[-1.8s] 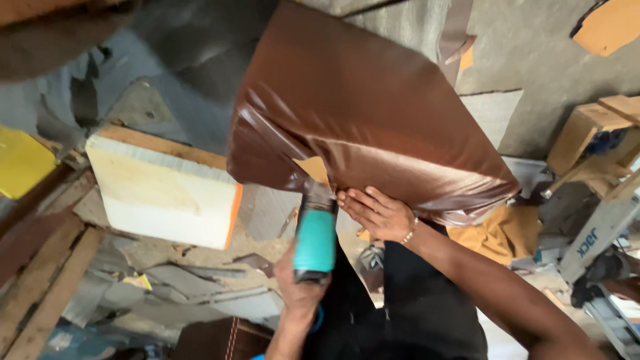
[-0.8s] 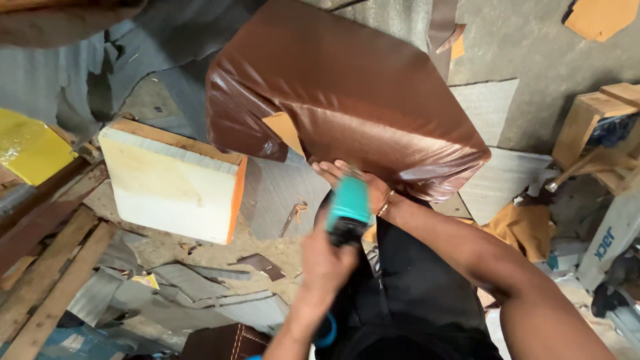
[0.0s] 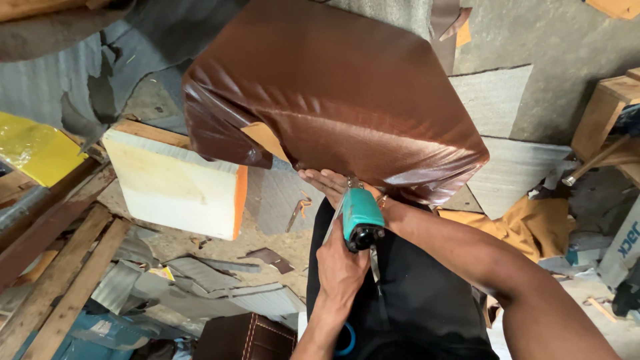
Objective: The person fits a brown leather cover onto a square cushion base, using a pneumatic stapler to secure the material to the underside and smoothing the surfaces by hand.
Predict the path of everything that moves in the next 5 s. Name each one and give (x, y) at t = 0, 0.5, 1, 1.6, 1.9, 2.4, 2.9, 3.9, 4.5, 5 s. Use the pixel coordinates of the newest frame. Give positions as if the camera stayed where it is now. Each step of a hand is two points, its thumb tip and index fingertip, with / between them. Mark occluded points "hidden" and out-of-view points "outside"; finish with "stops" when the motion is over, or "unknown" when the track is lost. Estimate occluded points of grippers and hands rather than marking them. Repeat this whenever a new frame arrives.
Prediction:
brown leather-covered cushion: (335, 100) (333, 98) (326, 97) (321, 99) (330, 94) (288, 92) (254, 109) (249, 95) (262, 78) (263, 74)
teal pneumatic stapler with blue hose: (361, 216) (353, 213) (285, 192) (277, 165) (267, 154) stops
left hand: (365, 237)/(344, 210) (358, 237)/(344, 221) (295, 201)/(275, 182) (300, 138)/(290, 128) (245, 154)/(238, 148) (253, 126)/(245, 117) (266, 129)/(248, 115) (275, 139)/(275, 113) (221, 86)/(224, 105) (228, 118)/(230, 126)
right hand: (330, 188)/(304, 172) (327, 196)/(300, 175) (336, 211)/(320, 195) (385, 171)/(390, 136) (385, 157)/(389, 125) (302, 127)/(310, 109) (266, 102)/(276, 101) (247, 134)/(244, 132) (233, 153)/(229, 144) (242, 115)/(212, 76)

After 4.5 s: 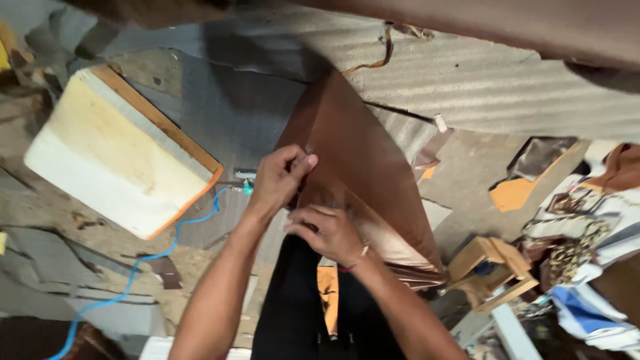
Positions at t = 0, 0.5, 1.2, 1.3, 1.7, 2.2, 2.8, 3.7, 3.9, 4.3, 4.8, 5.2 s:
brown leather-covered cushion: (355, 175) (353, 170) (339, 178) (343, 179) (348, 166) (329, 161) (326, 164) (325, 163) (327, 166) (326, 167) (328, 166) (324, 160)
left hand: (315, 157)/(303, 168) (309, 183)/(301, 186) (318, 191)/(295, 200) (322, 190)/(295, 197) (330, 188)/(308, 195) (339, 189)/(327, 197) (335, 188)/(310, 194) (334, 186)/(332, 178) (332, 195)/(336, 177) (318, 175)/(316, 170) (319, 173)/(309, 178) (314, 175)/(309, 178)
right hand: (302, 213)/(304, 205) (313, 183)/(318, 150) (350, 125)/(342, 104) (343, 134)/(338, 113) (337, 173)/(338, 141) (350, 173)/(330, 163) (336, 171)/(330, 162) (349, 163)/(333, 153) (350, 165)/(341, 159) (338, 162)/(340, 153) (330, 146)/(316, 109) (325, 148)/(321, 134)

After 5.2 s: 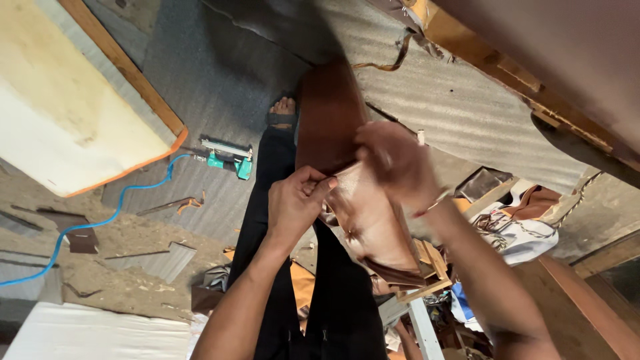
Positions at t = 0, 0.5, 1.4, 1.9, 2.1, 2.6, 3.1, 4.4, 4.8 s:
brown leather-covered cushion: (350, 170) (357, 160) (362, 176) (357, 179) (363, 169) (356, 150) (364, 184) (369, 192) (365, 192)
teal pneumatic stapler with blue hose: (229, 160) (229, 160) (229, 160) (229, 160) (229, 160) (230, 167) (262, 210) (253, 222) (286, 243)
left hand: (334, 182)/(325, 182) (323, 184)/(316, 183) (311, 175)/(303, 178) (307, 165)/(295, 144) (256, 162)/(254, 151) (241, 166)/(245, 151) (266, 225)/(262, 209) (252, 245)/(254, 221) (275, 264)/(284, 229)
right hand: (358, 160)/(357, 145) (320, 201)/(335, 178) (304, 195)/(317, 174) (321, 188)/(326, 168) (335, 190)/(343, 169) (358, 198)/(369, 178) (321, 188)/(325, 170) (306, 220)/(312, 200) (319, 223)/(319, 206)

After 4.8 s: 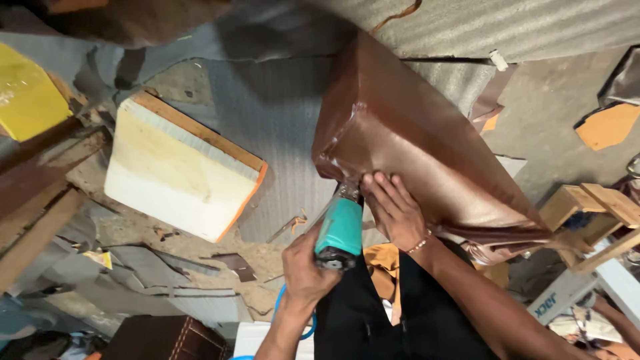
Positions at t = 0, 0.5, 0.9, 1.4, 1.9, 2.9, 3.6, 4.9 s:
brown leather-covered cushion: (415, 150) (416, 149) (394, 143) (395, 140) (406, 148) (392, 144) (309, 172) (346, 145)
teal pneumatic stapler with blue hose: (339, 230) (319, 236) (322, 215) (337, 220) (367, 215) (306, 225) (314, 215) (361, 188)
left hand: (333, 252)/(327, 216) (329, 247)/(314, 230) (337, 226)/(326, 228) (341, 240)/(322, 212) (366, 234)/(350, 208) (316, 235)/(307, 236) (333, 219)/(326, 209) (379, 162)/(403, 169)
right hand: (378, 201)/(368, 183) (368, 197)/(370, 186) (374, 181)/(356, 177) (397, 180)/(380, 167) (382, 209)/(378, 190) (383, 189)/(375, 178) (341, 222)/(335, 217) (355, 156)/(372, 138)

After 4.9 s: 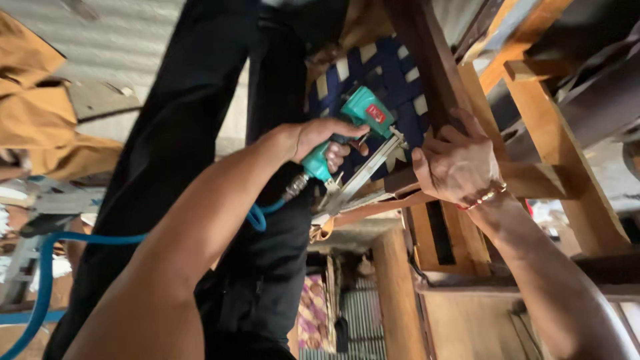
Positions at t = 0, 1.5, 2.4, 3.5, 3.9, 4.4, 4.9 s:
brown leather-covered cushion: (400, 105) (400, 102) (393, 165) (386, 191) (366, 162) (354, 156) (331, 202)
teal pneumatic stapler with blue hose: (352, 138) (382, 128) outside outside outside hidden hidden
left hand: (365, 132)/(361, 157) (397, 130)/(380, 152) (439, 79)/(475, 28) (304, 195)/(325, 197) (272, 198)/(277, 189) (246, 180)/(241, 173) (290, 224)/(302, 223)
right hand: (417, 148)/(429, 158) (489, 155)/(490, 117) (363, 181)/(398, 188) (312, 213)/(312, 203) (272, 201)/(262, 204) (257, 209)/(250, 211) (280, 218)/(279, 213)

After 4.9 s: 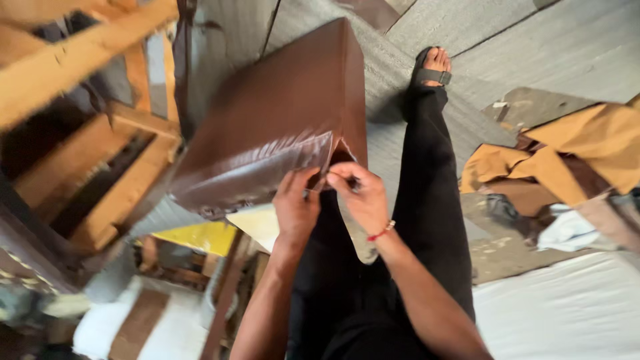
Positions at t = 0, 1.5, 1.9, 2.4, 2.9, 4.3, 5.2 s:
brown leather-covered cushion: (285, 125) (319, 127) (321, 126) (319, 131) (325, 128) (323, 139) (309, 119)
left hand: (318, 184)/(309, 172) (301, 184)/(311, 176) (320, 195)/(326, 193) (334, 191)/(341, 187) (332, 194)/(338, 190) (346, 160)/(350, 140) (341, 163)/(345, 158)
right hand: (333, 174)/(335, 170) (305, 185)/(316, 172) (327, 193)/(332, 190) (342, 188)/(338, 179) (331, 176)/(335, 175) (339, 177)/(342, 180) (345, 180)/(354, 184)

